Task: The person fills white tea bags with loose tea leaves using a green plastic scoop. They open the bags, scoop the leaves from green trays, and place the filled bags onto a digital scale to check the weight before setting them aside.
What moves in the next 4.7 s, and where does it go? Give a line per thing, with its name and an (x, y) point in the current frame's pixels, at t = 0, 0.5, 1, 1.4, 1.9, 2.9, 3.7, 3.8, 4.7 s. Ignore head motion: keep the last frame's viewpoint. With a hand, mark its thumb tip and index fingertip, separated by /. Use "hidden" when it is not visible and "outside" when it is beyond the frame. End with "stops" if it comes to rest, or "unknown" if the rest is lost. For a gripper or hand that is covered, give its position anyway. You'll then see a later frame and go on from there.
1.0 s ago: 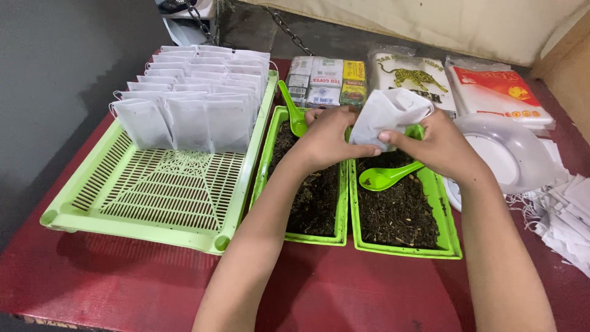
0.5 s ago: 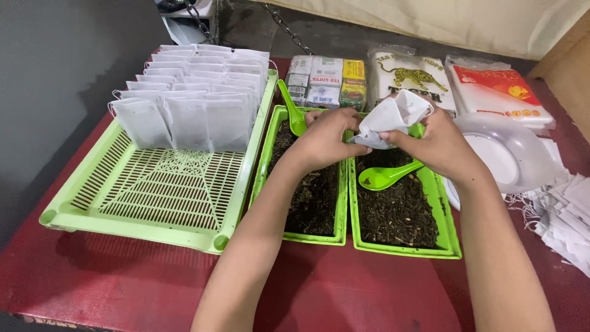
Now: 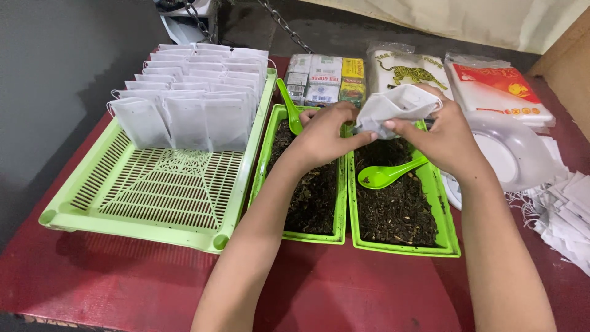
white drawstring tea bag: (395, 110) (391, 109) (390, 127) (405, 117) (438, 110) (502, 115) stops
left hand: (374, 136)/(365, 124) (377, 123)/(364, 125) (366, 137)/(357, 136) (380, 119)/(375, 124) (415, 113)/(407, 120) (469, 110)/(472, 115) (478, 113)/(474, 110) (477, 112)/(474, 105) (489, 87)/(464, 85)
right hand: (385, 128)/(392, 98) (387, 124)/(392, 132) (394, 139)/(402, 136) (416, 125)/(434, 138) (457, 114)/(465, 119) (520, 126)/(526, 131) (525, 134)/(528, 130) (526, 133)/(527, 131) (572, 112)/(561, 115)

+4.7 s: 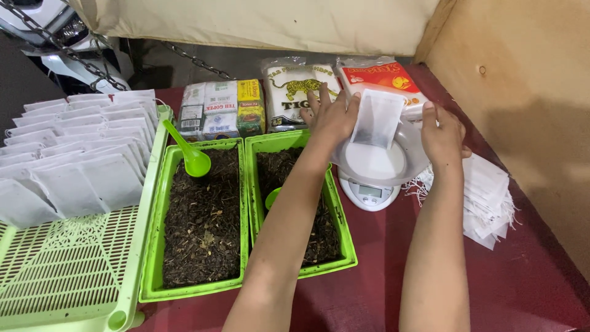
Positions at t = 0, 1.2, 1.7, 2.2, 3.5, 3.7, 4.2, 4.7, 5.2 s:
white drawstring tea bag: (377, 118) (382, 119) (385, 117) (356, 113) (172, 141) (131, 151) (43, 183) (7, 209) (4, 218)
left hand: (357, 96)/(344, 94) (363, 121)/(362, 115) (363, 119)/(362, 119) (330, 115)/(331, 116) (156, 146)/(153, 145) (118, 152)/(115, 153) (21, 184)/(19, 183) outside outside
right hand: (429, 105)/(427, 106) (397, 128)/(396, 125) (402, 129)/(403, 125) (378, 115)/(382, 112) (197, 143)/(199, 137) (149, 155)/(153, 152) (67, 186)/(68, 180) (38, 204)/(39, 203) (33, 212)/(34, 208)

